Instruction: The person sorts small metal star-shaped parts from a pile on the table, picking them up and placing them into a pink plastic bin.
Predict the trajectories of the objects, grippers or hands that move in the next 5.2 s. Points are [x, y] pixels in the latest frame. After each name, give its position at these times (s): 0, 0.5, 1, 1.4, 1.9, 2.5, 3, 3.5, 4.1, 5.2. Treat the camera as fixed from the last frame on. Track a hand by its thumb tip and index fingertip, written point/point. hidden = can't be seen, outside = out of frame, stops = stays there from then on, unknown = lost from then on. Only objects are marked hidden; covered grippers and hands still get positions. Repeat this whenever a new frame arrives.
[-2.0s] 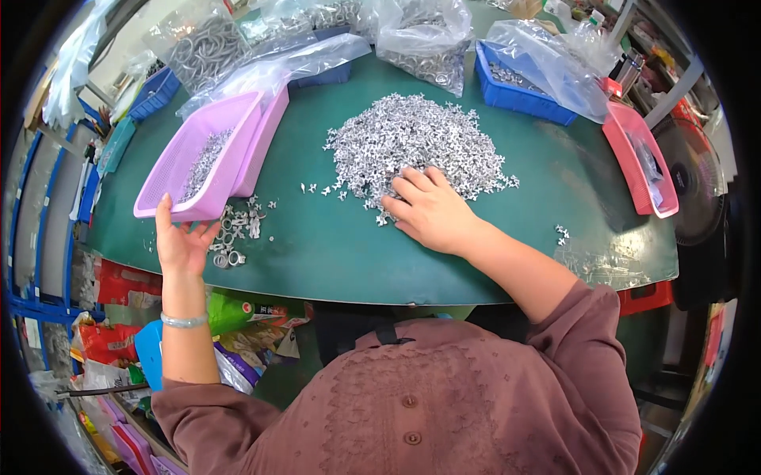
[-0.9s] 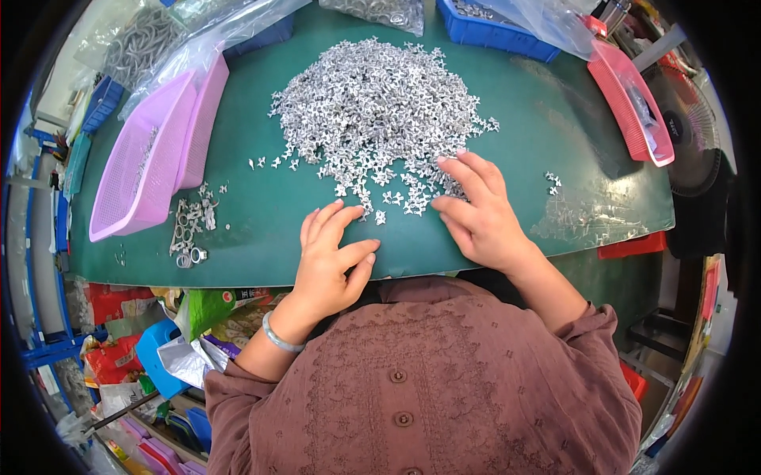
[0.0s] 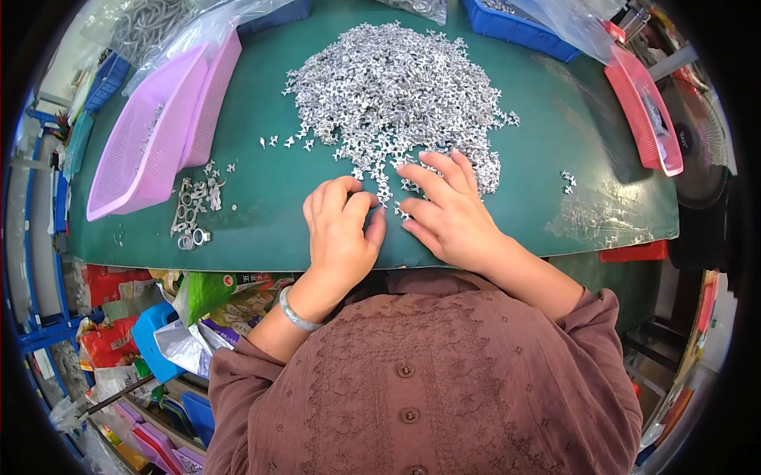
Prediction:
left hand: [376, 214]/[372, 201] [375, 218]/[375, 203] [371, 228]/[369, 211] [368, 235]/[369, 222] [357, 238]/[359, 219] [342, 235]/[353, 211] [345, 234]/[370, 201] [353, 237]/[381, 208] [368, 237]/[396, 214] [407, 200]/[409, 197]
right hand: [407, 227]/[408, 211] [422, 244]/[418, 225] [405, 229]/[398, 212] [399, 216]/[399, 204] [396, 203]/[400, 201] [397, 202]/[387, 195] [466, 220]/[451, 213] [462, 232]/[448, 223] [444, 236]/[438, 219] [448, 223]/[444, 206]

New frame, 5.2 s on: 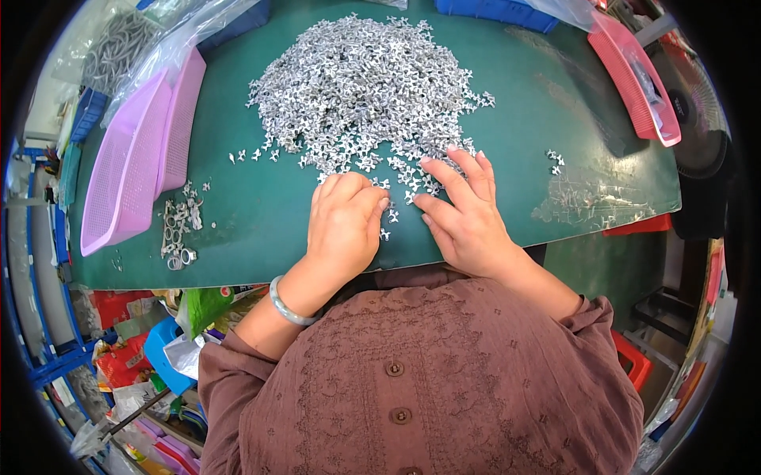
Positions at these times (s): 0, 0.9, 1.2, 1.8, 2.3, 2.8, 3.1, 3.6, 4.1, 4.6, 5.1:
left hand: [380, 199]/[382, 195] [341, 198]/[343, 200] [350, 210]/[353, 203] [353, 210]/[369, 190] [360, 224]/[381, 207] [368, 205]/[395, 181] [376, 212]/[402, 195] [382, 219]/[403, 209] [389, 220]/[415, 208] [391, 223]/[418, 213] [385, 208]/[414, 185]
right hand: [427, 218]/[420, 201] [417, 218]/[403, 204] [399, 232]/[388, 212] [403, 218]/[397, 192] [414, 219]/[407, 196] [453, 203]/[440, 189] [453, 214]/[437, 203] [429, 214]/[429, 204] [449, 230]/[451, 223] [454, 238]/[450, 226] [458, 224]/[454, 208]

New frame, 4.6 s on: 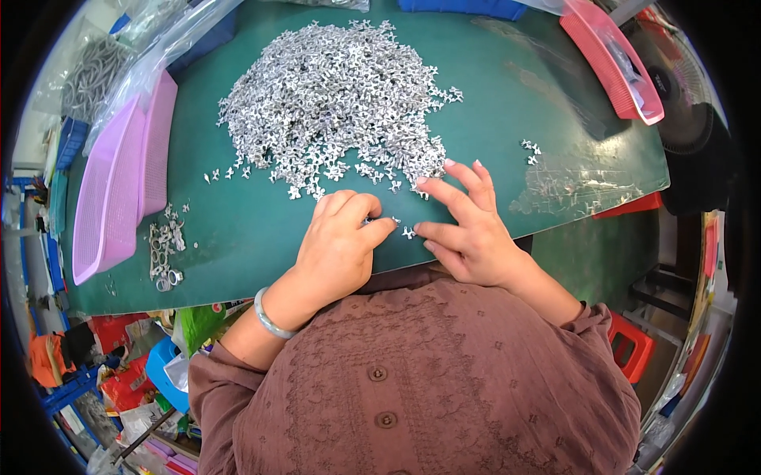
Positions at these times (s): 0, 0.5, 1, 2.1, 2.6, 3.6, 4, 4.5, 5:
left hand: [366, 229]/[392, 217] [359, 214]/[386, 190] [357, 218]/[383, 201] [341, 217]/[368, 200] [331, 220]/[357, 198] [322, 210]/[344, 191] [325, 210]/[344, 191] [328, 212]/[348, 193] [331, 213]/[351, 193]
right hand: [432, 238]/[427, 227] [435, 224]/[429, 208] [427, 226]/[417, 210] [422, 207]/[412, 191] [424, 210]/[411, 193] [386, 186]/[383, 176] [388, 179]/[393, 177] [386, 176]/[385, 170] [397, 181]/[389, 175]

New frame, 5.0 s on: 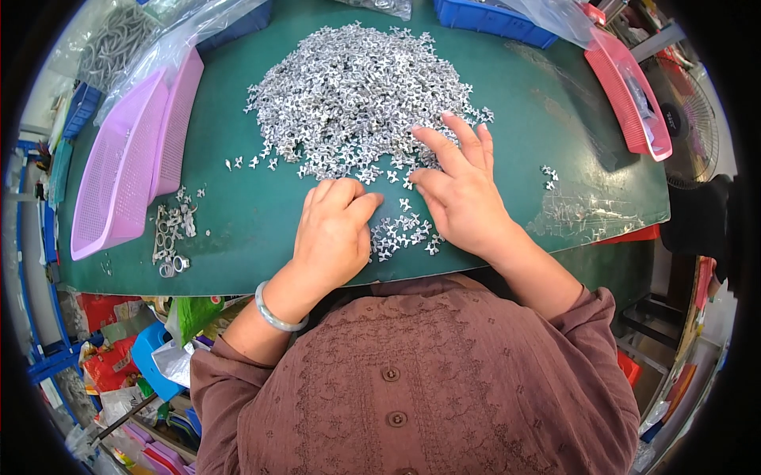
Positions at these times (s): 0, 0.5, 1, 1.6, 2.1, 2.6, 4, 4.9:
small metal star-shaped part: hidden hidden hidden [397, 184] [432, 194] hidden [537, 178] [537, 178]
left hand: [354, 216]/[377, 198] [357, 208]/[385, 184] [351, 211]/[375, 191] [377, 203]/[382, 190] [419, 198]/[420, 203] [361, 213]/[374, 196] [377, 222]/[409, 201] [395, 234]/[419, 225]
right hand: [422, 191]/[416, 184] [432, 201]/[417, 195] [412, 185]/[410, 184] [401, 184]/[399, 184] [438, 197]/[427, 191] [536, 176]/[536, 171] [449, 222]/[443, 211] unknown

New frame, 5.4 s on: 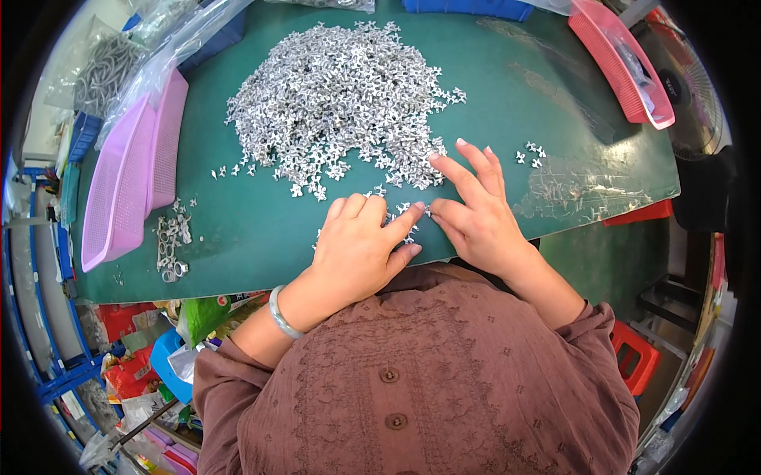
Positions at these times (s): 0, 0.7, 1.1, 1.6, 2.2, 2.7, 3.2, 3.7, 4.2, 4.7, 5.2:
left hand: [407, 245]/[421, 211] [402, 246]/[417, 212] [378, 220]/[381, 193] [377, 215]/[389, 191] [380, 221]/[389, 198] [307, 205]/[315, 190] [315, 211]/[314, 200] [326, 206]/[320, 203] [328, 205]/[327, 197] [328, 211]/[324, 196] [334, 211]/[322, 199]
right hand: [440, 214]/[441, 211] [431, 222]/[436, 214] [416, 209]/[407, 192] [419, 218]/[410, 205] [409, 210]/[405, 190] [398, 206]/[399, 190] [369, 184]/[371, 169] [373, 170]/[374, 169] [384, 160]/[370, 157] [360, 173]/[360, 169] [358, 173]/[359, 169]

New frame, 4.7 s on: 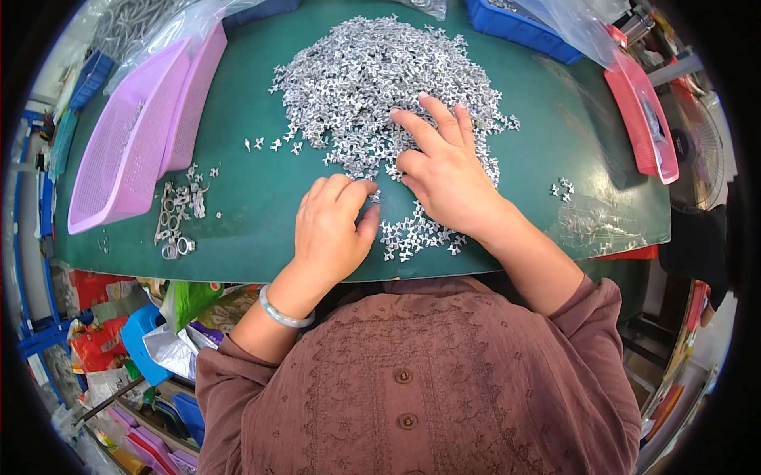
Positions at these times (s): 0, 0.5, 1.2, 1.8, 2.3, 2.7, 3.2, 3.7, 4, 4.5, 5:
left hand: [369, 208]/[370, 191] [375, 208]/[367, 194] [359, 204]/[356, 197] [346, 225]/[340, 203] [349, 226]/[359, 204] [360, 224]/[371, 204] [368, 208]/[369, 189] [369, 194]/[371, 177] [367, 198]/[374, 184] [366, 219]/[370, 210] [349, 204]/[354, 189]
right hand: [410, 175]/[410, 171] [409, 175]/[409, 171] [407, 167]/[403, 167] [404, 172]/[407, 169] [404, 179]/[405, 176] [397, 177]/[388, 176] [396, 182]/[396, 178] [405, 186]/[403, 181] [415, 184]/[411, 178] [410, 186]/[395, 179] [423, 185]/[404, 178]

